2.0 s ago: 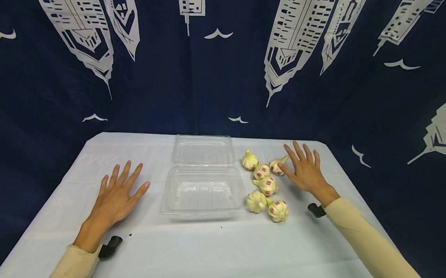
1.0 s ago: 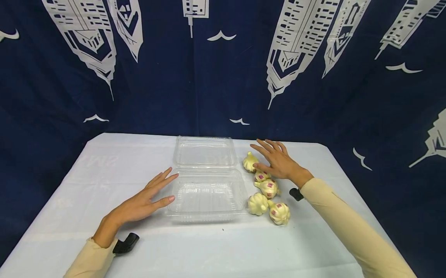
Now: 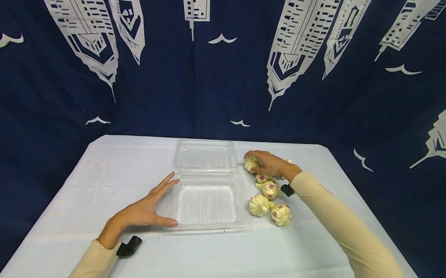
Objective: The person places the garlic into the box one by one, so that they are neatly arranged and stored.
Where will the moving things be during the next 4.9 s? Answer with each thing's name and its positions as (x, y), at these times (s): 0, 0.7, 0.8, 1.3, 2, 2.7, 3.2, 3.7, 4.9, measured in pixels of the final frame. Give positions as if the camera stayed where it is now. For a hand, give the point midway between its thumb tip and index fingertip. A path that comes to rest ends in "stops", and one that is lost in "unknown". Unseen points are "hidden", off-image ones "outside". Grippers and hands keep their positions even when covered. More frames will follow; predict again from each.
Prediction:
garlic bulb: (252, 164) (251, 163) (251, 163) (249, 161) (240, 161) (221, 167) (204, 173) (191, 184) (185, 191)
right hand: (252, 164) (253, 164) (253, 163) (251, 161) (241, 161) (222, 168) (205, 175) (191, 184) (184, 181)

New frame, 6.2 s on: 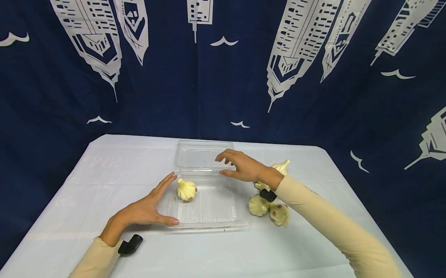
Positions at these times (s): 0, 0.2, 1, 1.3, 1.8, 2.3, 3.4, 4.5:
garlic bulb: (280, 169) (280, 169) (280, 169) (280, 169) (280, 169) (280, 171) (280, 167) (263, 161)
right hand: (222, 167) (234, 166) (271, 160) (281, 162) (283, 166) (281, 167) (282, 166) (266, 160)

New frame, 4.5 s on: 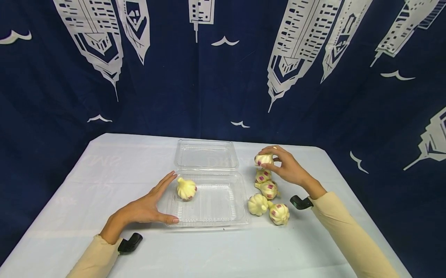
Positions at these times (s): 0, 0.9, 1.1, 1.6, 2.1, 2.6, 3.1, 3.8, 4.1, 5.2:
garlic bulb: (263, 161) (237, 168) (233, 173) (221, 179) (213, 183) (206, 185) stops
right hand: (266, 160) (238, 170) (233, 175) (222, 182) (213, 186) (207, 188) (206, 185) (213, 180) (223, 181) (263, 210)

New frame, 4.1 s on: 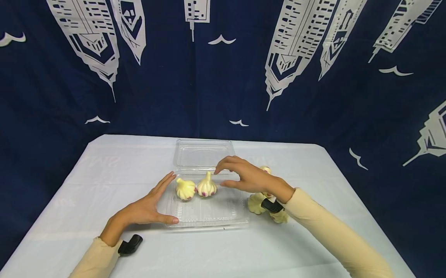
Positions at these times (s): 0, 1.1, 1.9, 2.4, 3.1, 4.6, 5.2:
garlic bulb: (256, 204) (256, 204) (256, 204) (256, 204) (258, 193) (231, 181) (226, 185)
right hand: (223, 181) (262, 208) (261, 209) (260, 204) (262, 191) (236, 176) (233, 177)

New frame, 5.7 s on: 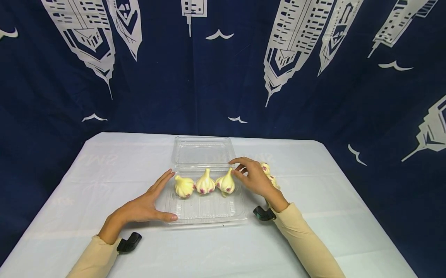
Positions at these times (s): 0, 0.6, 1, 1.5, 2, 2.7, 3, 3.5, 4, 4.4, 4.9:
garlic bulb: (265, 185) (265, 185) (265, 185) (265, 185) (267, 184) (267, 183) (266, 182) (264, 180) (259, 176) (252, 176) (239, 176)
right hand: (235, 168) (248, 164) (261, 168) (268, 182) (269, 184) (270, 183) (270, 181) (269, 180) (260, 175) (251, 176) (239, 177)

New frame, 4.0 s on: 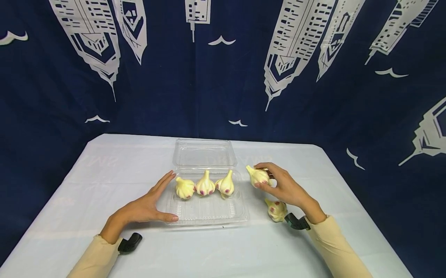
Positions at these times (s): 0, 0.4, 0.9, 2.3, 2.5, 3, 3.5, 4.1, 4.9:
garlic bulb: (259, 178) (252, 178) (240, 178) (195, 199) (191, 203) (182, 208) stops
right hand: (260, 177) (251, 178) (239, 179) (195, 200) (190, 205) (184, 209) (187, 203) (206, 194) (244, 172)

